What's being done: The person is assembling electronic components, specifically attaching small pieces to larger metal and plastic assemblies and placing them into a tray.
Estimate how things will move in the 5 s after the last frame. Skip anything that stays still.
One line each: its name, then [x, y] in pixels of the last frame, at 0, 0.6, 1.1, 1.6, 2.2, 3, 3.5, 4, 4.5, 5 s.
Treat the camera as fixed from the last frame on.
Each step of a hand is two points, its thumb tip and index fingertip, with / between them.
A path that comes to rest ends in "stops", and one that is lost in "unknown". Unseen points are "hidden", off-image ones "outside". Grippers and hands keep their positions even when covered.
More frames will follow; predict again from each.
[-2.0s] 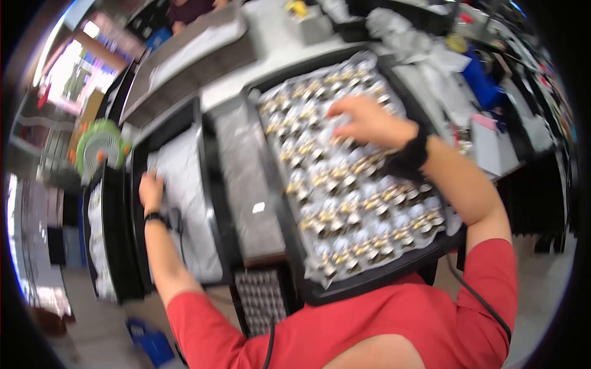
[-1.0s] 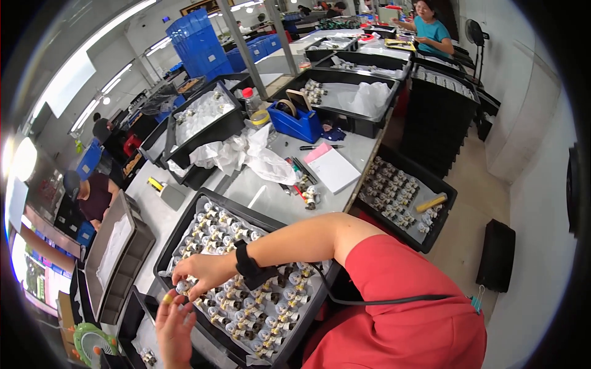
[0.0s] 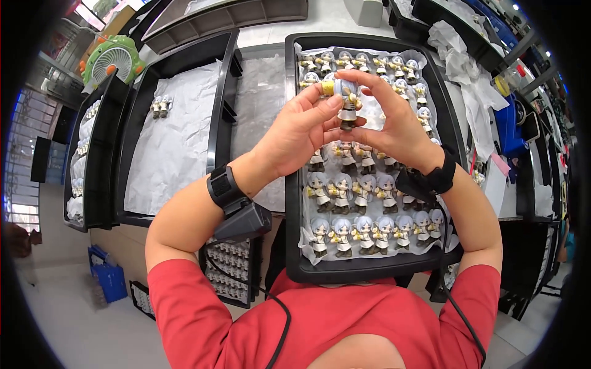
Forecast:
white-haired figurine with gold trumpet: [347, 102] [345, 103] [343, 104] [345, 101] [345, 104] [346, 104] [301, 53] [171, 94] [178, 99] [174, 96]
left hand: [335, 94]/[348, 88] [334, 96]/[345, 85] [345, 106]/[341, 85] [335, 99]/[337, 81] [331, 89]/[348, 85] [334, 89]/[349, 94] [300, 41]/[313, 45] [179, 95]/[172, 91] stops
right hand: [348, 133]/[345, 73] [345, 130]/[346, 80] [344, 131]/[344, 80] [350, 130]/[351, 72] [346, 132]/[355, 66] [346, 135]/[359, 65] [355, 129]/[360, 76] [363, 106]/[363, 71] [367, 103]/[365, 68] [379, 85]/[377, 62]

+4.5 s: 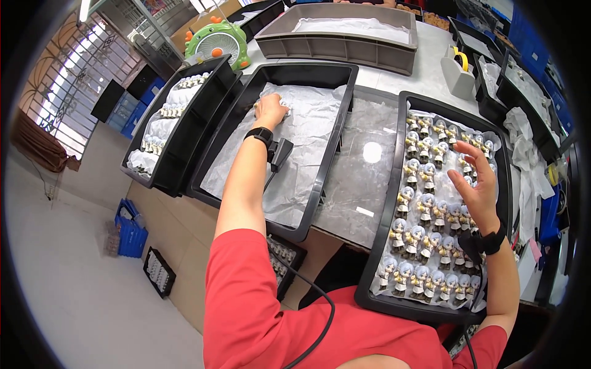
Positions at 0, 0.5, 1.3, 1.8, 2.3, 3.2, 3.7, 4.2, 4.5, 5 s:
white-haired figurine with gold trumpet: hidden hidden [454, 162] [432, 178] [426, 173] [425, 175] [424, 170] [430, 180] [431, 186] [426, 182]
left hand: [286, 109]/[279, 99] [282, 107]/[278, 100] [449, 187]/[451, 170] [427, 173]/[432, 161] [413, 164]/[424, 158] [415, 162]/[423, 160] [417, 160]/[425, 157] [427, 163]/[434, 165] [433, 168]/[435, 173] [426, 165]/[433, 169]
right hand: [454, 173]/[460, 144] [465, 161]/[468, 140] [450, 171]/[453, 149] [430, 194]/[436, 162] [426, 187]/[432, 160] [424, 180]/[431, 155] [423, 167]/[426, 146] [418, 206]/[436, 158] [423, 212]/[438, 164] [415, 208]/[432, 162]

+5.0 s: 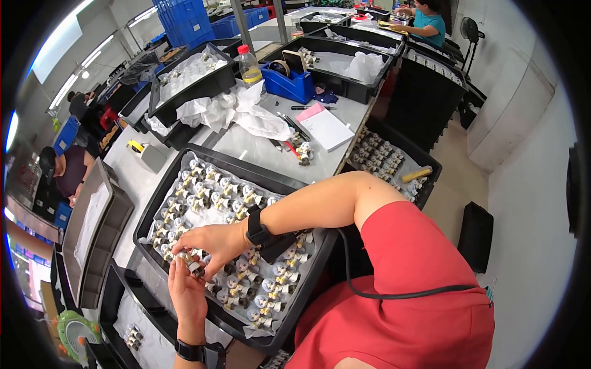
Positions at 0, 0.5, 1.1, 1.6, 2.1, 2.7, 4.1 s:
right hand: [210, 278]/[175, 253] [206, 280]/[175, 255] [211, 279]/[178, 254] [208, 270]/[168, 249] [208, 266]/[168, 246] [208, 267]/[169, 248] [209, 273]/[167, 247]

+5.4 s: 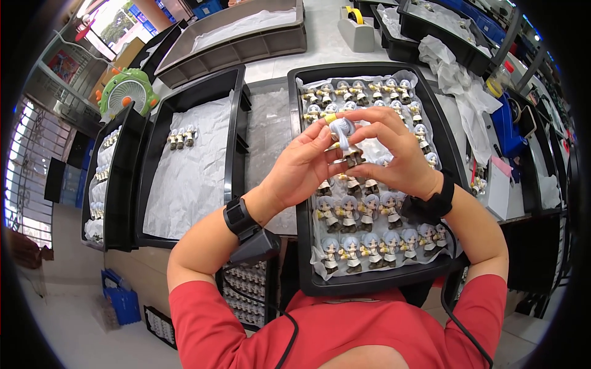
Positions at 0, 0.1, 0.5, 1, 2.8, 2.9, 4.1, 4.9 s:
white-haired figurine with gold trumpet: [346, 140] [345, 139] [346, 134] [343, 127] [204, 126] [205, 126] [198, 137] [198, 137]
white-haired figurine with gold trumpet: [405, 138] [405, 138] [405, 138] [405, 138] [405, 138] [405, 138] [362, 130] [355, 137]
left hand: [328, 128]/[347, 117] [324, 128]/[341, 120] [329, 130]/[340, 126] [328, 128]/[331, 118] [210, 125]/[201, 122] [210, 125]/[201, 122] [356, 134]/[361, 119] [349, 136]/[350, 124]
right hand: [353, 168]/[361, 138] [358, 165]/[359, 140] [373, 138]/[362, 119] [369, 135]/[363, 110] [386, 109]/[382, 88] [386, 108]/[383, 89] [370, 143]/[368, 109] [360, 166]/[356, 114]

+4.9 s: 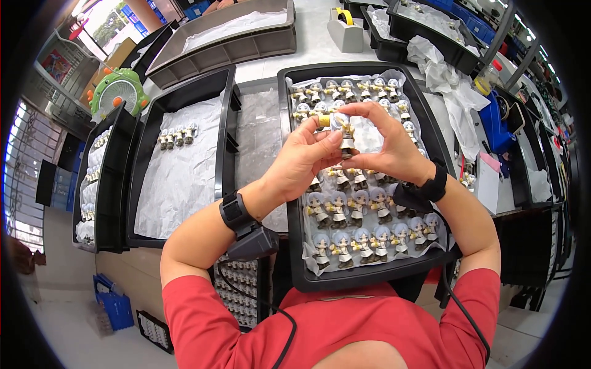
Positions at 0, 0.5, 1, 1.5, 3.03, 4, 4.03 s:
white-haired figurine with gold trumpet: [344, 135] [338, 138] [347, 135] [342, 138] [334, 117] [197, 123] [199, 122]
left hand: [337, 131]/[339, 120] [349, 143]/[332, 113] [336, 130]/[339, 113] [332, 128]/[340, 116] [322, 118]/[316, 102] [205, 123]/[197, 116] [205, 124]/[198, 118]
right hand: [349, 161]/[345, 111] [347, 163]/[340, 118] [354, 158]/[350, 102] [345, 167]/[346, 110] [353, 139]/[357, 119] [372, 109]/[368, 93] [372, 108]/[369, 93]

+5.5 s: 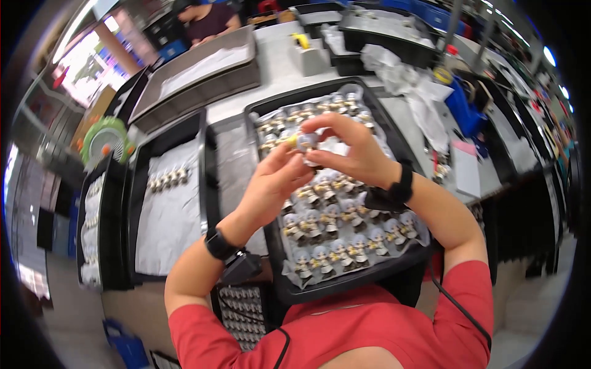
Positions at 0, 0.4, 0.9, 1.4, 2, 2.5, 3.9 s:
white-haired figurine with gold trumpet: [308, 147] [299, 154] [299, 155] [298, 160] [299, 160] [300, 159] [286, 150]
left hand: [297, 156]/[303, 139] [292, 159]/[297, 149] [295, 160]/[294, 142] [284, 150]/[290, 151] [288, 153]/[295, 144] [287, 155]/[294, 146] [270, 146]/[283, 139]
right hand: [313, 156]/[307, 126] [309, 180]/[293, 130] [308, 181]/[296, 134] [310, 185]/[293, 138] [308, 181]/[297, 136] [309, 182]/[291, 129] [305, 174]/[309, 135]

